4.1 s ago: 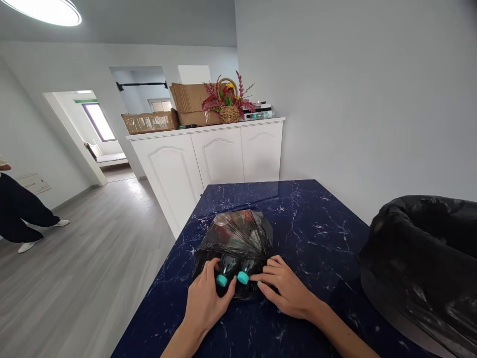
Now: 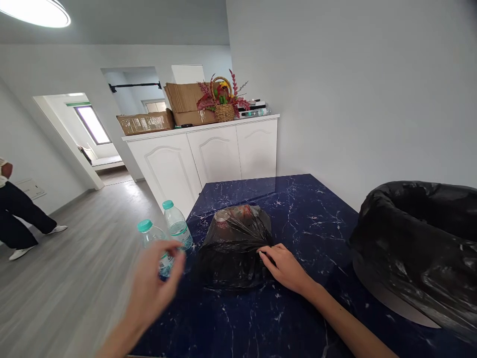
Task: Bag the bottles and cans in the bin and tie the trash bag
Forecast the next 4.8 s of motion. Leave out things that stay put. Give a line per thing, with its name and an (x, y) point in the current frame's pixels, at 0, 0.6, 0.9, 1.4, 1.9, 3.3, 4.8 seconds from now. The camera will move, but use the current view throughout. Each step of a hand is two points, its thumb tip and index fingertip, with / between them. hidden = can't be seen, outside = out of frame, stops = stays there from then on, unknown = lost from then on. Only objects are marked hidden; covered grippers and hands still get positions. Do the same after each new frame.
black plastic bag: (234, 247) (235, 241) (242, 232) (252, 234) (256, 245) (250, 243) (253, 218)
orange soda can: hidden hidden hidden (249, 226) (254, 231) (187, 256) (184, 249)
orange soda can: hidden hidden hidden hidden hidden (233, 217) (240, 204)
left hand: (182, 255)/(181, 244) (221, 241)/(224, 243) (220, 220)/(222, 218) (245, 220)/(241, 212) (252, 242)/(251, 224) (183, 256)/(196, 246) (239, 211)/(236, 203)
right hand: (262, 253)/(255, 256) (269, 248)/(262, 235) (274, 241)/(271, 222) (273, 240)/(274, 216) (277, 236)/(273, 221) (274, 240)/(270, 238) (274, 236)/(276, 215)

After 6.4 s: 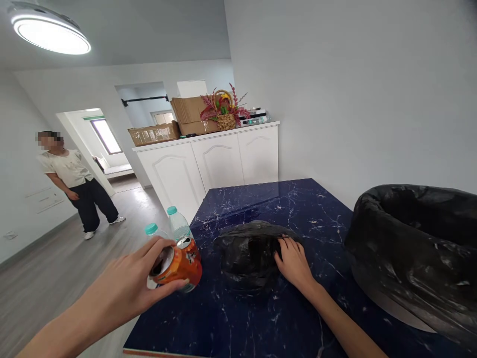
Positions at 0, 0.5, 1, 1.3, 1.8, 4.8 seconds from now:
black plastic bag: (252, 255) (252, 256) (247, 257) (250, 259) (251, 263) (257, 291)
orange soda can: (177, 266) (153, 296) (158, 284) stops
left hand: (183, 278)/(176, 251) (160, 292)/(146, 267) (168, 282)/(151, 262) (168, 287)/(145, 262) (213, 289)/(221, 274) (225, 273)/(229, 254)
right hand: (277, 250)/(276, 238) (278, 251)/(276, 240) (275, 255)/(271, 244) (279, 288)/(269, 268) (281, 299)/(267, 298) (306, 344)/(281, 317)

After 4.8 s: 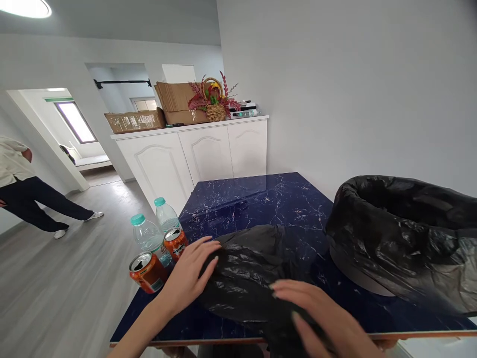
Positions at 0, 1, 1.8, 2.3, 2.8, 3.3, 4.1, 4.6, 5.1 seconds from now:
black plastic bag: (247, 276) (250, 279) (243, 269) (241, 273) (252, 286) (263, 281) (262, 271) (264, 276) (267, 274)
left hand: (216, 262)/(220, 243) (217, 317)/(223, 297) (198, 280)/(203, 260) (198, 286)/(198, 266) (228, 329)/(237, 290) (257, 294)/(266, 266) (245, 329)/(251, 273) (244, 269)/(240, 280) (243, 262)/(242, 249)
right hand: (292, 317)/(270, 296) (317, 314)/(300, 298) (249, 258)/(249, 241) (255, 264)/(254, 239) (254, 278)/(247, 275) (253, 276)/(254, 251) (275, 310)/(258, 293) (288, 268)/(282, 268) (249, 285)/(248, 259)

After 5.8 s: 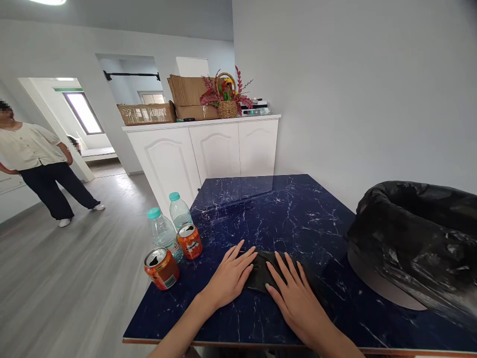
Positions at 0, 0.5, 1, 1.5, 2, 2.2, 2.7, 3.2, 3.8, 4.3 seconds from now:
black plastic bag: (282, 275) (269, 269) (290, 219) (304, 211) (324, 210) (333, 205) stops
left hand: (251, 269)/(261, 253) (247, 266)/(248, 248) (244, 261)/(242, 246) (245, 261)/(243, 246) (244, 261)/(243, 249) (244, 261)/(243, 249) (238, 285)/(242, 262) (234, 287)/(238, 263) stops
right hand: (266, 291)/(264, 263) (265, 315)/(271, 288) (291, 235)/(296, 231) (292, 225)/(295, 214) (305, 221)/(317, 221) (308, 226)/(321, 222) (291, 272)/(297, 252) (296, 280)/(298, 257) (298, 282)/(299, 260) (299, 284)/(296, 261)

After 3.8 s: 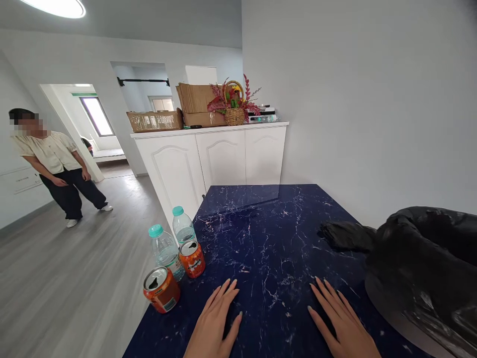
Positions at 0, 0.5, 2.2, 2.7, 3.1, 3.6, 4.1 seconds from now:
trash bin with black liner: (426, 281) (426, 281) (426, 281) (421, 282) (413, 284) hidden (327, 276)

